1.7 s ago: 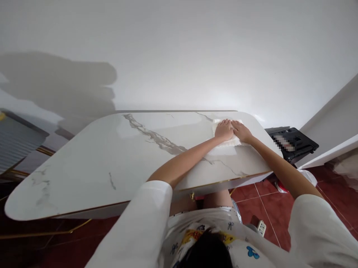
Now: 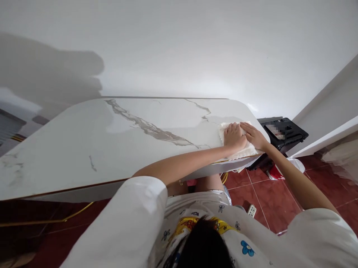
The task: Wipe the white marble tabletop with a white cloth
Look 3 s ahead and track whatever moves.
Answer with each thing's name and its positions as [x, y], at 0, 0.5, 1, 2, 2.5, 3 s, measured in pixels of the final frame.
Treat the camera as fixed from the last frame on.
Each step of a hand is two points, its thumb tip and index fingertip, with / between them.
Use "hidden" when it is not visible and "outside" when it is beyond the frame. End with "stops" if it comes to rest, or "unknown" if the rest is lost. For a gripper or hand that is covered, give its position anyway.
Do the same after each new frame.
white folded cloth: [239, 141] [224, 111] [222, 109] [251, 125] [216, 118] [204, 122]
left hand: [240, 134]/[239, 124] [226, 105]/[228, 101] [227, 104]/[228, 102] [255, 121]/[252, 116] [219, 114]/[219, 109] [208, 118]/[207, 112]
right hand: [244, 134]/[237, 124] [229, 106]/[225, 101] [229, 105]/[224, 101] [275, 136]/[284, 133] [270, 138]/[280, 134] [272, 137]/[278, 135]

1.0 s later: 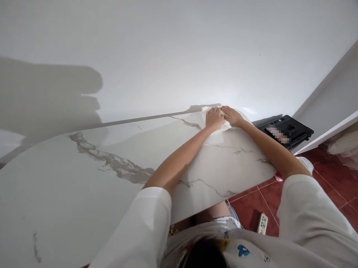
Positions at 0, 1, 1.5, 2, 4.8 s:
white folded cloth: [216, 119] [254, 136] [212, 132] [198, 141] [197, 144]
left hand: [221, 114]/[222, 111] [258, 132]/[253, 124] [213, 130]/[212, 122] [200, 138]/[199, 128] unknown
right hand: [223, 114]/[218, 109] [280, 140]/[289, 135] [274, 141]/[284, 135] [276, 141]/[282, 137] unknown

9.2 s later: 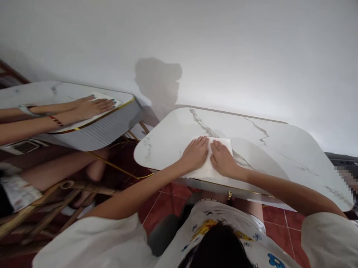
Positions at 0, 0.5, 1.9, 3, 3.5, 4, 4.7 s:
white folded cloth: [210, 159] [167, 131] [156, 154] [196, 114] [196, 118] [178, 154] [207, 129]
left hand: [207, 148]/[209, 139] [164, 124]/[168, 118] [148, 150]/[155, 139] [193, 107]/[197, 104] [193, 111]/[197, 107] [175, 145]/[179, 136] [204, 121]/[207, 117]
right hand: [213, 155]/[211, 143] [163, 129]/[166, 121] [148, 154]/[156, 138] [196, 108]/[196, 106] [195, 112]/[198, 107] [176, 149]/[180, 137] [207, 124]/[207, 117]

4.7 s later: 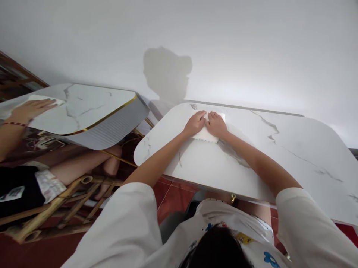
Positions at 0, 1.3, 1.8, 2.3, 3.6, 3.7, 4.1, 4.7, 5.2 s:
white folded cloth: [208, 127] [191, 148] [211, 152] [217, 115] [210, 163] [215, 170] [232, 151] [229, 115] [230, 117]
left hand: [204, 118]/[208, 112] [187, 139]/[192, 130] [209, 144]/[211, 133] [216, 109]/[217, 104] [209, 155]/[211, 142] [215, 161]/[216, 146] [233, 143]/[233, 132] [228, 109]/[231, 107] [230, 112]/[232, 109]
right hand: [208, 121]/[209, 113] [188, 143]/[192, 130] [213, 148]/[211, 135] [218, 110]/[218, 106] [213, 159]/[212, 144] [219, 165]/[217, 149] [237, 147]/[234, 134] [232, 111]/[230, 106] [233, 114]/[232, 107]

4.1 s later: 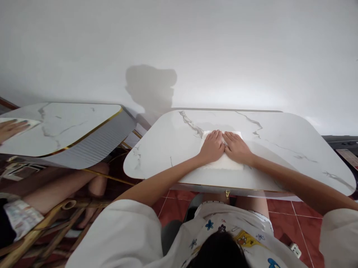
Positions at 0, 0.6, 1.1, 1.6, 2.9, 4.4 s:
white folded cloth: [222, 150] [216, 118] [217, 120] [216, 162] [231, 116] [248, 128]
left hand: [222, 143]/[221, 133] [215, 113]/[218, 110] [217, 115]/[219, 112] [216, 155]/[216, 142] [231, 110]/[233, 111] [248, 122]/[251, 118]
right hand: [226, 145]/[222, 134] [219, 114]/[217, 109] [220, 116]/[219, 110] [219, 157]/[217, 144] [233, 110]/[231, 110] [249, 124]/[246, 117]

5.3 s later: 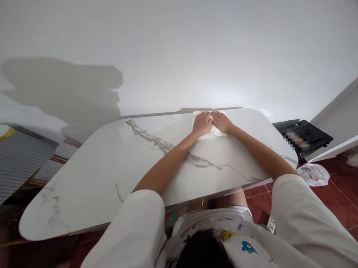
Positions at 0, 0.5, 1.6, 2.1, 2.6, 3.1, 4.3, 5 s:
white folded cloth: [210, 124] [214, 175] [217, 117] [215, 118] [214, 150] [240, 165] [225, 115] [233, 169]
left hand: [209, 119]/[213, 117] [214, 167]/[215, 150] [217, 110]/[220, 109] [217, 113]/[219, 112] [215, 146]/[216, 136] [241, 161]/[236, 144] [228, 110]/[229, 109] [234, 163]/[235, 149]
right hand: [212, 121]/[211, 114] [218, 168]/[212, 152] [219, 110]/[215, 108] [220, 113]/[217, 109] [217, 146]/[213, 135] [243, 158]/[234, 144] unknown

